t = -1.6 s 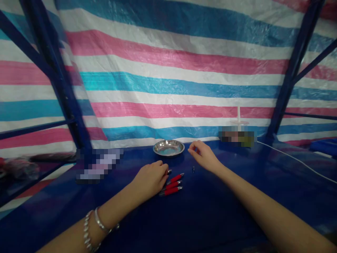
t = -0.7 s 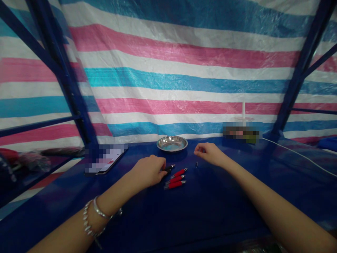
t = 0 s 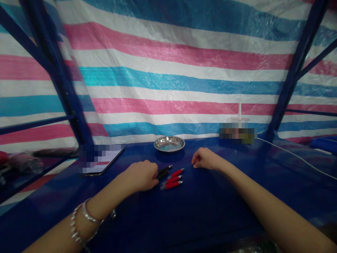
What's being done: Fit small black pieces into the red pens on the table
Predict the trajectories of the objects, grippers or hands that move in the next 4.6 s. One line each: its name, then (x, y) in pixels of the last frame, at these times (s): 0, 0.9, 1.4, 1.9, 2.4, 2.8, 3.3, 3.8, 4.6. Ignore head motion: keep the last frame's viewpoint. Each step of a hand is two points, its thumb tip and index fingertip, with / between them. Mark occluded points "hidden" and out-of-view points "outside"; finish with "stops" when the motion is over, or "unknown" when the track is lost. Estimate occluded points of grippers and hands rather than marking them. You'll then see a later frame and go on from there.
black pen: (164, 171) (175, 161) stops
small dark pen tip: (193, 164) (183, 156) (183, 156) (183, 157) (183, 159) stops
left hand: (155, 181)/(153, 181) (169, 166)/(167, 168) stops
right hand: (196, 167)/(192, 167) (183, 156)/(183, 154) (184, 154)/(183, 152) (183, 157)/(182, 155) (182, 162)/(182, 158) (182, 163)/(182, 161) stops

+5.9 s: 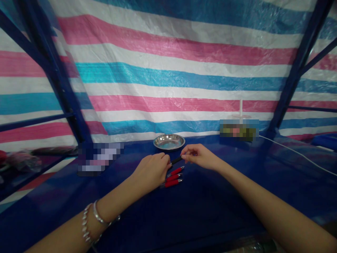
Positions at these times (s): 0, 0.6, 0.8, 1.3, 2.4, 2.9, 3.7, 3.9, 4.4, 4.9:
right hand: (182, 158)/(182, 158) (182, 158)/(184, 159) (182, 153)/(186, 161) (182, 154)/(187, 162) (183, 159)/(183, 160) (182, 157)/(187, 163) (181, 155)/(187, 164) (182, 155)/(188, 165) (182, 155)/(188, 166) (182, 155)/(186, 162)

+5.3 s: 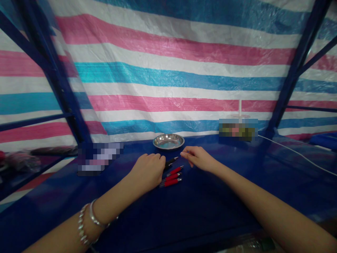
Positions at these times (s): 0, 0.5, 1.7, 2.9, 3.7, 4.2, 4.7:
red pen: (171, 182) (171, 182) (171, 182) (177, 171) (177, 158) stops
left hand: (163, 166)/(162, 167) (163, 170)/(162, 171) (169, 174)/(163, 177) (170, 175)/(165, 178) (169, 164)/(166, 164) stops

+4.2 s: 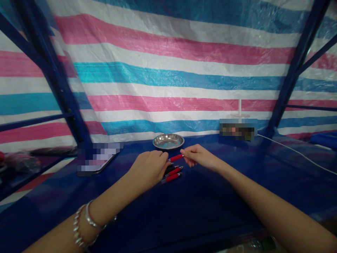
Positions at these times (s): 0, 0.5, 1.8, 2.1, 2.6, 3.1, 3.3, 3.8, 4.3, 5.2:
red pen: (176, 157) (175, 156) (175, 158) (176, 160) (175, 159) (178, 161) (177, 160) (178, 169) (178, 179) (177, 181)
left hand: (169, 163)/(165, 165) (168, 162)/(165, 164) (168, 163)/(164, 165) (169, 164)/(165, 167) (170, 164)/(166, 168) (172, 166)/(167, 170) (172, 166)/(167, 169) (173, 172)/(169, 177) (169, 183)/(167, 186) (166, 179)/(168, 179)
right hand: (180, 150)/(187, 163) (181, 149)/(185, 158) (180, 156)/(183, 156) (180, 153)/(183, 156) (182, 156)/(182, 154) (181, 153)/(182, 155) (181, 154)/(182, 155) (189, 153)/(186, 152) (195, 156)/(193, 154) (193, 160)/(192, 157)

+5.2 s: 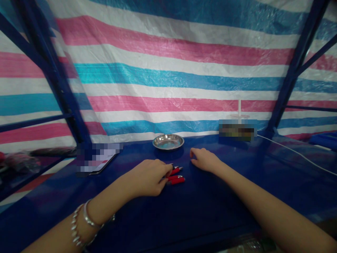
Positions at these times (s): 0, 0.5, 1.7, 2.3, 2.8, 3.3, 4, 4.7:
red pen: (173, 179) (173, 178) (177, 165) (175, 157) stops
left hand: (166, 180)/(167, 180) (163, 178)/(164, 177) (168, 169)/(166, 170) (167, 163)/(166, 162) (170, 166)/(167, 165) (168, 164)/(166, 166) stops
right hand: (193, 160)/(192, 157) (192, 161)/(192, 158) (188, 155)/(190, 153) (182, 147)/(185, 161) (180, 151)/(186, 163) stops

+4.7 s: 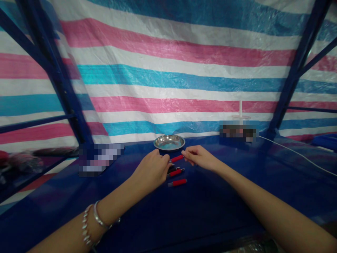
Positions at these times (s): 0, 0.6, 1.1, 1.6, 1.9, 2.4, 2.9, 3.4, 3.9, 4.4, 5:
red pen: (178, 183) (178, 183) (178, 183) (178, 183) (178, 183) (178, 183) (178, 183) (178, 183) (178, 183) (178, 183) (182, 199)
red pen: (177, 159) (177, 159) (177, 159) (176, 159) (176, 159) (176, 159) (177, 161) (179, 172) (178, 177) (177, 181) (177, 181)
left hand: (170, 164)/(167, 168) (170, 164)/(168, 167) (170, 164)/(167, 167) (169, 164)/(166, 166) (169, 164)/(166, 166) (169, 164)/(166, 168) (170, 166)/(167, 169) (174, 174)/(169, 177) (171, 178)/(168, 179) (170, 173)/(168, 175) (167, 177)/(166, 176)
right hand: (181, 153)/(187, 162) (182, 152)/(189, 160) (181, 153)/(188, 162) (181, 158)/(183, 157) (181, 154)/(184, 156) (182, 155)/(184, 155) (185, 150)/(186, 148) (188, 156)/(187, 156) (191, 164)/(192, 163) (193, 164)/(193, 163) (192, 205)/(186, 183)

